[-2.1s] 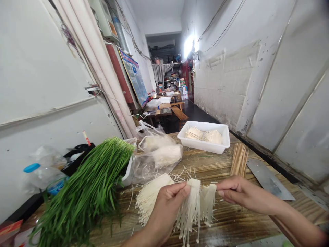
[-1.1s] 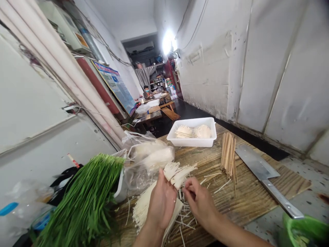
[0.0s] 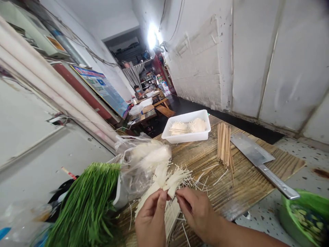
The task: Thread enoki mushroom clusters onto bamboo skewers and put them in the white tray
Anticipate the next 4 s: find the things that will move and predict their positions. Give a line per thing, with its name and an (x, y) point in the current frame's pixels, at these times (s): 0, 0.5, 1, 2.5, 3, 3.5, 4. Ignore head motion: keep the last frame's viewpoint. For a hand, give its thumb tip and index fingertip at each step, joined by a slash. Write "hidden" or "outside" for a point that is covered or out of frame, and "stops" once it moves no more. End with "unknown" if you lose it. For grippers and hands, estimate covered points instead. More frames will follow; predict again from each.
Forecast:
bamboo skewer threaded with enoki clusters: (170, 184) (170, 183) (169, 183) (184, 172) (182, 180) (189, 178) (193, 178)
thick enoki mushroom cluster: (172, 215) (172, 215) (172, 215) (172, 215) (172, 215) (176, 206) (178, 206)
left hand: (165, 193)/(165, 194) (166, 191)/(161, 188) (168, 187)/(167, 189) (124, 217)/(121, 215) (150, 191)/(152, 195) (179, 205)/(179, 204) (179, 208)/(179, 201)
right hand: (180, 198)/(175, 200) (182, 198)/(179, 207) (181, 198)/(178, 205) (201, 173)/(200, 177) (199, 184)/(199, 187) (206, 185)/(204, 186) (210, 185)/(208, 186)

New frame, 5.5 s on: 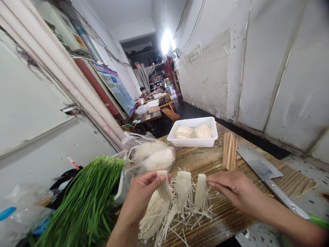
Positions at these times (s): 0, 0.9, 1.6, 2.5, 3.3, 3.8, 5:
bamboo skewer threaded with enoki clusters: (192, 187) (194, 187) (196, 188) (197, 188) (200, 190) (201, 190) (188, 185)
thick enoki mushroom cluster: (164, 187) (171, 184) (176, 187) (176, 186) (181, 187) (185, 188) hidden
left hand: (165, 176)/(167, 175) (173, 174)/(176, 173) (179, 179)/(183, 177) (177, 177)/(181, 173) (183, 180)/(187, 177) (189, 183)/(191, 179) (180, 182)/(180, 167)
right hand: (211, 184)/(206, 190) (213, 184)/(209, 192) (212, 182)/(214, 193) (215, 181)/(216, 191) (218, 182)/(220, 195) (219, 183)/(223, 194) (206, 182)/(208, 191)

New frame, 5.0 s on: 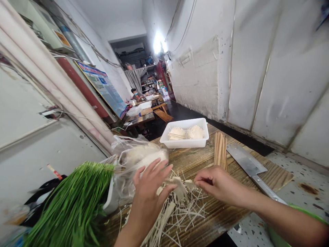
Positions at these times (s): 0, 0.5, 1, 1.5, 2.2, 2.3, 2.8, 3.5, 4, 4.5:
bamboo skewer threaded with enoki clusters: (181, 187) (189, 189) (191, 192) (184, 190) (172, 183) (172, 183) (174, 188) (183, 201) (183, 197) (185, 197)
left hand: (172, 184)/(172, 169) (181, 186)/(186, 190) (188, 188)/(192, 178) (183, 186)/(186, 172) (172, 192)/(178, 185) (173, 193)/(178, 186) (162, 181)/(162, 168) (183, 194)/(183, 191) (172, 194)/(169, 203) (176, 194)/(169, 205)
right hand: (198, 182)/(200, 191) (200, 185)/(203, 194) (196, 185)/(199, 194) (197, 184)/(202, 194) (189, 176)/(190, 180) (188, 177)/(192, 182) (192, 183)/(192, 189) (195, 190)/(192, 195) (198, 188)/(197, 195) (199, 188)/(197, 194)

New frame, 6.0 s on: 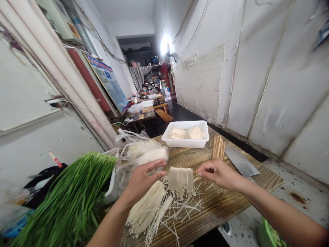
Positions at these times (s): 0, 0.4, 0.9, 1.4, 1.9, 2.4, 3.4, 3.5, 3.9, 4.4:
bamboo skewer threaded with enoki clusters: (181, 179) (180, 183) (183, 185) (182, 177) (185, 191) (184, 192) (174, 139) (176, 140) (180, 157) (188, 158)
left hand: (166, 171)/(167, 162) (176, 178)/(180, 176) (179, 180)/(182, 174) (165, 174)/(162, 161) (181, 186)/(184, 190) (179, 184)/(180, 190) (176, 129)/(177, 135) (174, 131)/(175, 135) (184, 149)/(183, 152) (190, 156)/(190, 152)
right hand: (198, 174)/(199, 180) (196, 178)/(197, 183) (194, 179)/(196, 185) (194, 175)/(195, 180) (194, 185)/(193, 190) (199, 186)/(195, 189) (180, 148)/(178, 151) (176, 151)/(173, 154) (182, 145)/(176, 139) (189, 148)/(188, 152)

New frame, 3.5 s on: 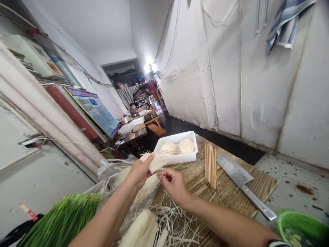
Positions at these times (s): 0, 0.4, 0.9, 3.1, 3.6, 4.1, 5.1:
bamboo skewer threaded with enoki clusters: (158, 162) (161, 184) (172, 183) hidden hidden hidden hidden
single bamboo skewer: hidden hidden hidden hidden (226, 183) (221, 222) outside
left hand: (156, 153)/(158, 156) (164, 174)/(166, 176) (172, 181)/(173, 174) unknown
right hand: (160, 175)/(157, 179) (162, 169)/(154, 164) (171, 169)/(171, 174) (218, 178)/(220, 177) (219, 177)/(220, 177) (218, 210)/(218, 212) outside

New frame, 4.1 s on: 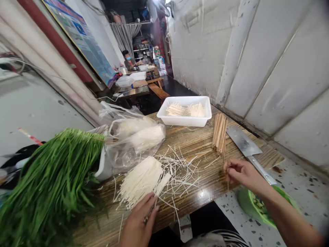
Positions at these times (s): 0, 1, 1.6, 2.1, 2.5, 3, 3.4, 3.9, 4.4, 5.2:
single bamboo skewer: (227, 178) (214, 203) (233, 179) (226, 178) (220, 177) (214, 176) (197, 172) (202, 160) (202, 163) (191, 163)
slim enoki mushroom cluster: (162, 185) (162, 185) (162, 185) (168, 177) (167, 177) (160, 178) (165, 181) (164, 182) (164, 164) (165, 180)
loose enoki strands: (180, 172) (180, 172) (184, 157) (179, 157) stops
left hand: (155, 208)/(158, 197) (161, 213)/(172, 205) (177, 149)/(177, 147) (168, 179)/(167, 180) (167, 176)/(167, 180) (151, 168)/(154, 163) (157, 170)/(160, 165) (156, 168)/(159, 167) (158, 154)/(160, 152) (162, 163)/(162, 162)
right hand: (227, 170)/(226, 172) (236, 210)/(222, 203) (244, 192)/(232, 180) unknown

